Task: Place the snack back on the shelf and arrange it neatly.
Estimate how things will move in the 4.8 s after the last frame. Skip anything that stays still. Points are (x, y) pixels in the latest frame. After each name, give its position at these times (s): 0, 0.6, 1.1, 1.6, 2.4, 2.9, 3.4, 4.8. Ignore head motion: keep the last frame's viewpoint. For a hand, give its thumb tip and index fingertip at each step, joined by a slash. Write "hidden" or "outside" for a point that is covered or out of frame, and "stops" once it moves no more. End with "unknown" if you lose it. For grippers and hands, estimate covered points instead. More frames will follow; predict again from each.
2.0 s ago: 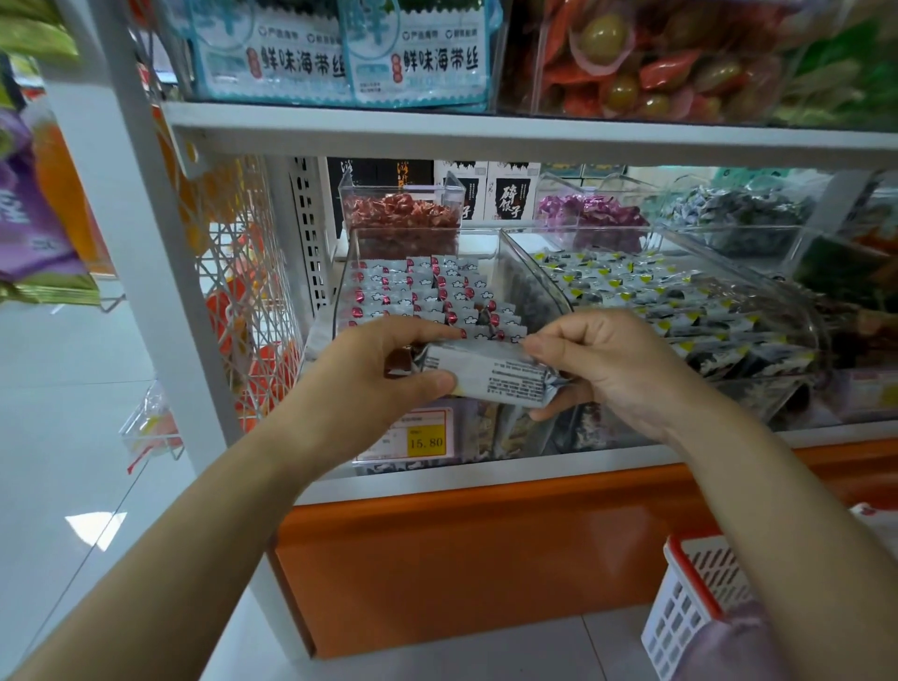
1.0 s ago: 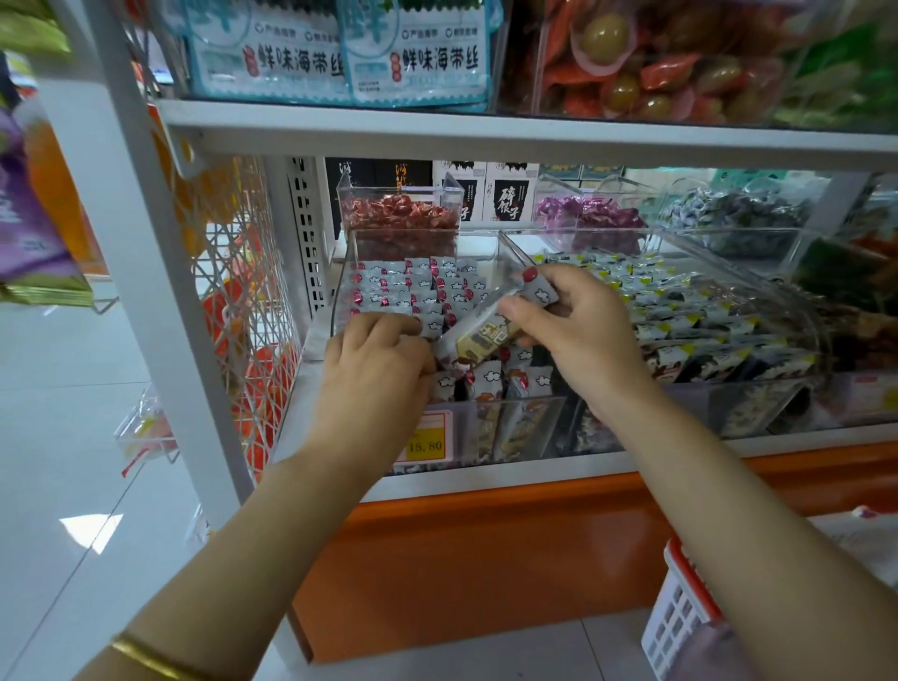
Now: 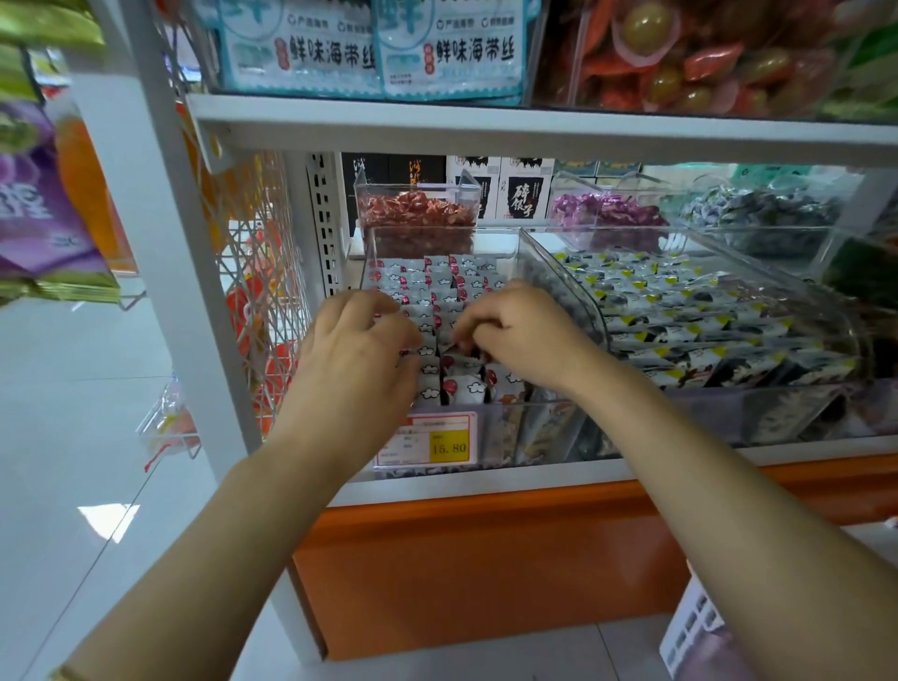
small cartoon-printed snack packet: hidden (463, 318) (488, 311) (501, 332) (494, 313) (483, 319) (490, 335) (521, 295)
left hand: (407, 349)/(410, 330) (402, 335)/(410, 319) (426, 318)/(439, 306) (433, 332)/(442, 311) (434, 340)/(445, 287) (440, 342)/(431, 284) (451, 339)/(453, 290) (446, 323)/(418, 254)
right hand: (471, 320)/(442, 333) (459, 272)/(464, 284) (544, 282)/(535, 278) (563, 284)/(548, 309) (565, 292)/(558, 300) (560, 289)/(542, 304) (532, 321)/(522, 301) (542, 288)/(538, 274)

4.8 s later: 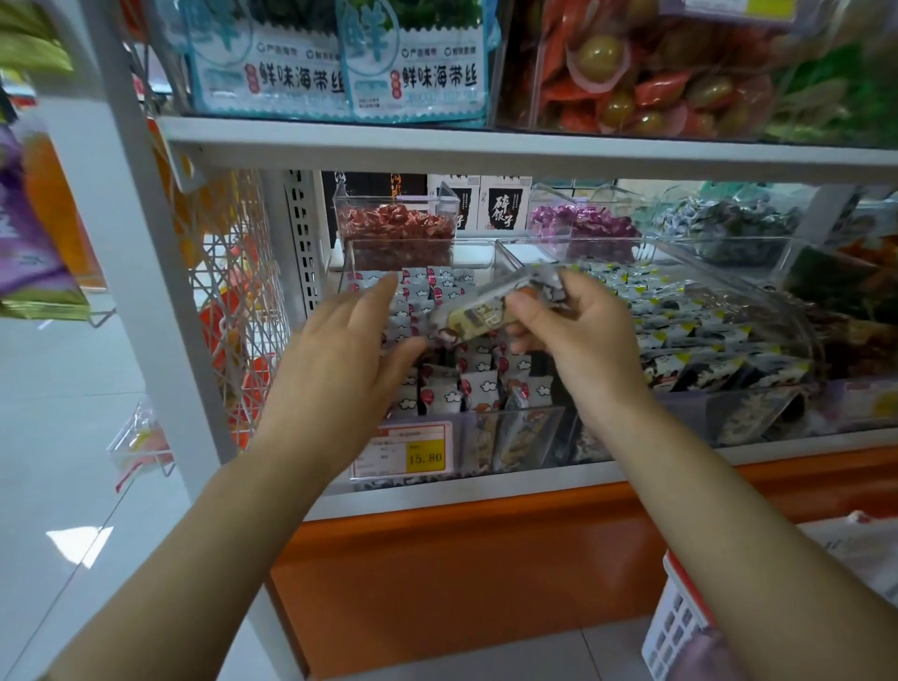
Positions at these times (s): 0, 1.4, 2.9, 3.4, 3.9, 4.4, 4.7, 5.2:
small cartoon-printed snack packet: hidden (463, 305) (486, 334) (478, 359) (480, 385) (484, 371) (461, 339) (507, 295)
left hand: (419, 335)/(392, 268) (407, 332)/(404, 287) (410, 355)/(444, 324) (435, 352)/(440, 327) (451, 354)/(435, 382) (470, 390)/(451, 353) (429, 339)/(433, 358) (467, 348)/(447, 308)
right hand: (512, 299)/(508, 286) (508, 255)/(507, 265) (542, 327)/(539, 310) (514, 338)/(503, 326) (509, 341)/(500, 357) (517, 337)/(508, 359) (496, 351)/(489, 302) (526, 274)/(552, 273)

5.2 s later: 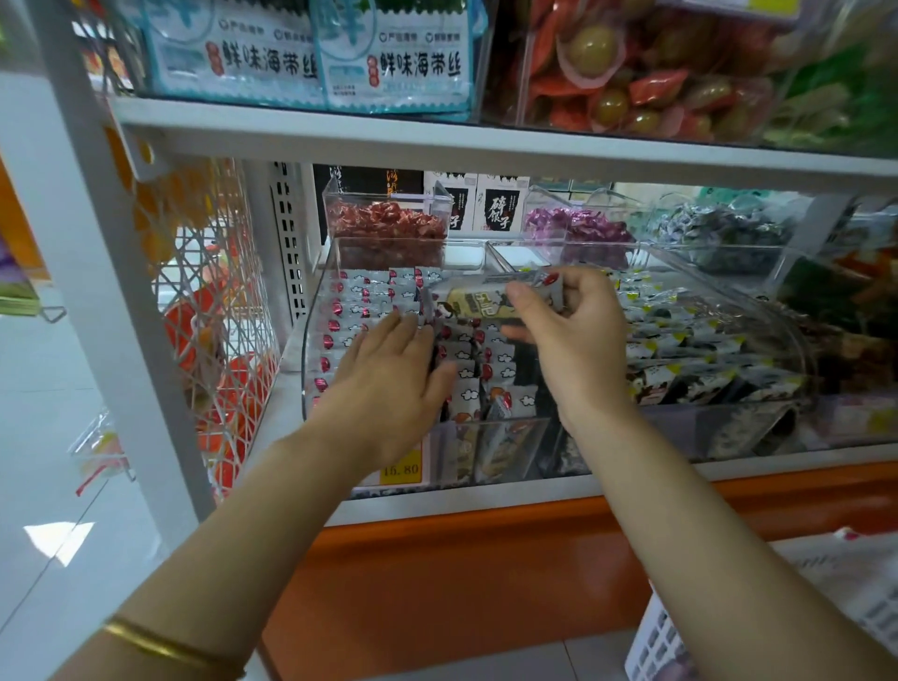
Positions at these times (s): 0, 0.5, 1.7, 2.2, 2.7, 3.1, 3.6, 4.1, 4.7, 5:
small cartoon-printed snack packet: hidden hidden hidden (420, 295) (460, 332) (443, 328) (484, 320) (459, 324) (462, 352) (475, 366)
left hand: (450, 354)/(431, 311) (459, 356)/(433, 346) (416, 392)/(381, 318) (409, 364)/(376, 305) (391, 326)/(412, 343) (358, 316)/(384, 355) (423, 351)/(430, 367) (393, 325)/(407, 341) (421, 349)/(424, 307) (458, 369)/(445, 338)
right hand: (512, 278)/(539, 277) (508, 275)/(531, 277) (422, 289)/(401, 294) (445, 249)/(444, 261) (522, 315)/(511, 319) (508, 347)/(502, 329) (556, 313)/(553, 312) (521, 328)/(520, 318) (499, 335)/(493, 314) (507, 328)/(505, 342)

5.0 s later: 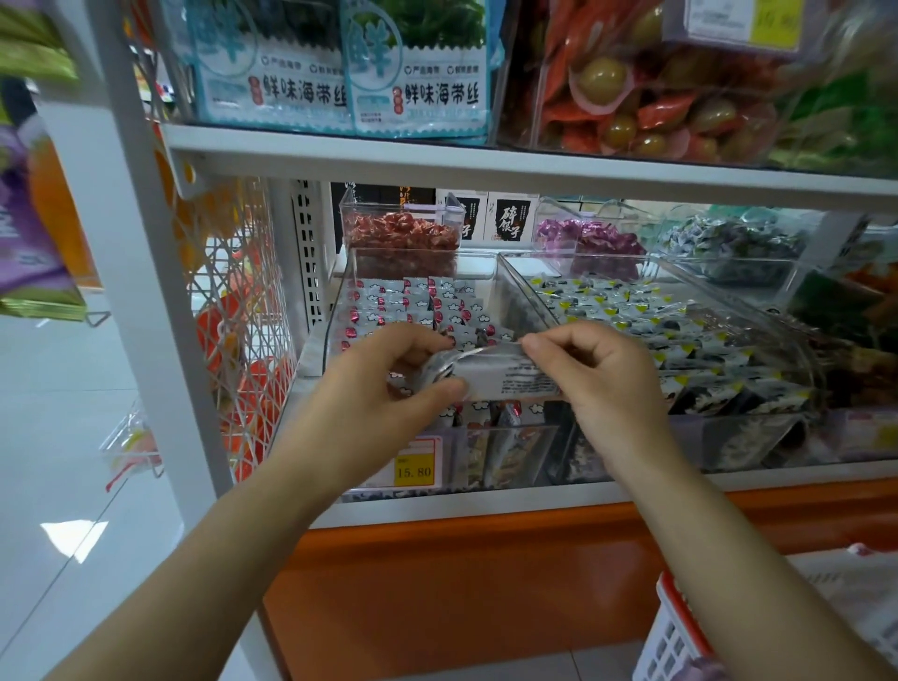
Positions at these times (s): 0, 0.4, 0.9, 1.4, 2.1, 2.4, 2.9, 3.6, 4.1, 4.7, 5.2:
small cartoon-printed snack packet: (488, 374) (465, 399) (480, 385) (469, 360) (515, 305) (444, 298) hidden hidden hidden hidden hidden
small cartoon-printed snack packet: hidden hidden hidden hidden hidden hidden hidden (447, 267) (494, 332) (510, 333) (523, 347)
left hand: (472, 377)/(460, 346) (441, 360)/(423, 394) (448, 375)/(455, 349) (432, 346)/(449, 351) (452, 347)/(431, 344) (451, 364)/(440, 352) (446, 365)/(433, 338) (414, 325)/(413, 326) (441, 323)/(457, 343) (436, 321)/(439, 353) (461, 357)/(470, 351)
right hand: (519, 338)/(517, 351) (495, 357)/(490, 366) (513, 356)/(506, 380) (514, 365)/(492, 344) (527, 293)/(555, 286) (429, 291)/(445, 272) (434, 283)/(422, 283) (485, 234)/(485, 244) (553, 328)/(553, 328) (571, 339)/(570, 332) (584, 322)/(575, 335)

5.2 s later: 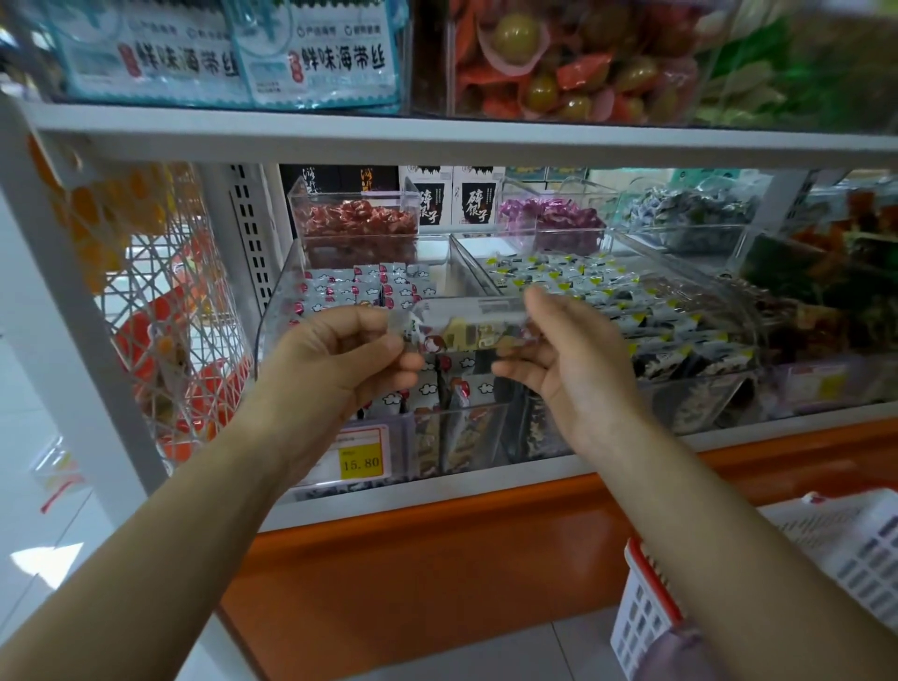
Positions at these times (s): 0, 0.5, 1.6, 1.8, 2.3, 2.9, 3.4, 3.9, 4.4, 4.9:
small cartoon-printed snack packet: (463, 326) (456, 340) (444, 362) (444, 362) (435, 350) (485, 288) (456, 272) (374, 269) hidden hidden
left hand: (398, 341)/(407, 334) (402, 332)/(411, 301) (429, 362)/(423, 326) (413, 346)/(420, 310) (390, 326)/(397, 305) (356, 301)/(349, 274) (398, 322)/(384, 321) (382, 334)/(371, 306) stops
right hand: (524, 296)/(515, 310) (490, 321)/(484, 323) (479, 326)/(471, 347) (486, 341)/(473, 355) (477, 328)/(460, 348) (512, 282)/(526, 261) (470, 255)/(489, 248) (356, 267)/(369, 253) (371, 259)/(355, 262) (369, 231)/(367, 235)

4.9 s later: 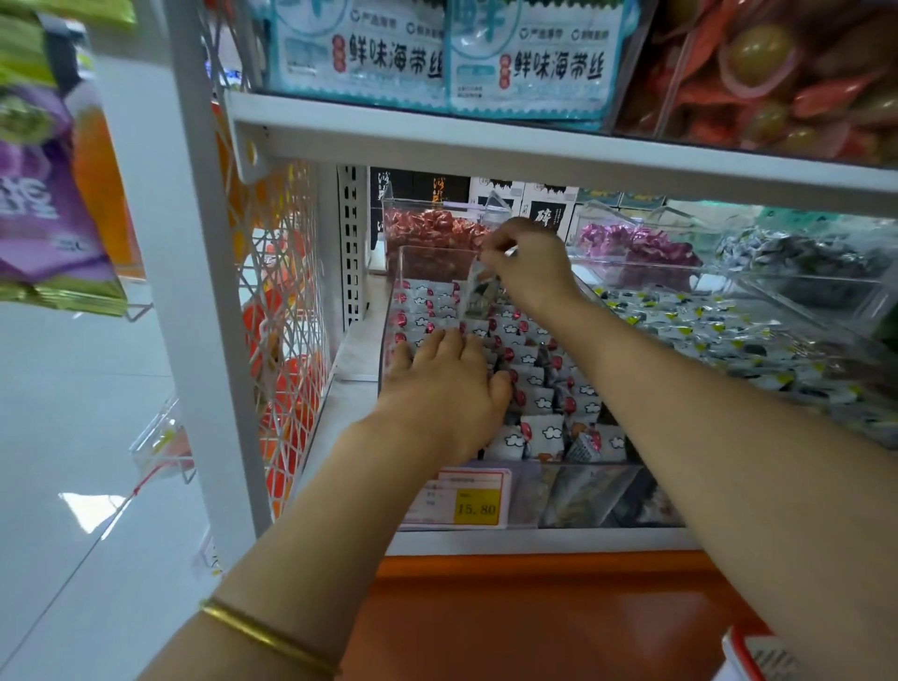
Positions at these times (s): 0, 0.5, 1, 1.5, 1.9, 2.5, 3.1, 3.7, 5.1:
small cartoon-printed snack packet: (480, 289) (558, 331) (568, 340) (607, 341) (594, 361) (608, 387) (580, 416) (581, 398) (627, 323)
left hand: (502, 363)/(478, 323) (486, 331)/(500, 352) (484, 324)/(488, 355) (528, 356)/(531, 349) (537, 337)/(526, 353) (562, 387)/(579, 340) (557, 382)/(538, 399) (563, 395)/(570, 365) (502, 311)/(482, 315)
right hand: (486, 248)/(482, 252) (637, 306)/(629, 307) (639, 371)/(642, 339) (676, 360)/(693, 342) (666, 341)/(667, 361) (651, 354)/(646, 374) (627, 365)/(619, 394) (626, 367)/(617, 397) (657, 315)/(666, 302)

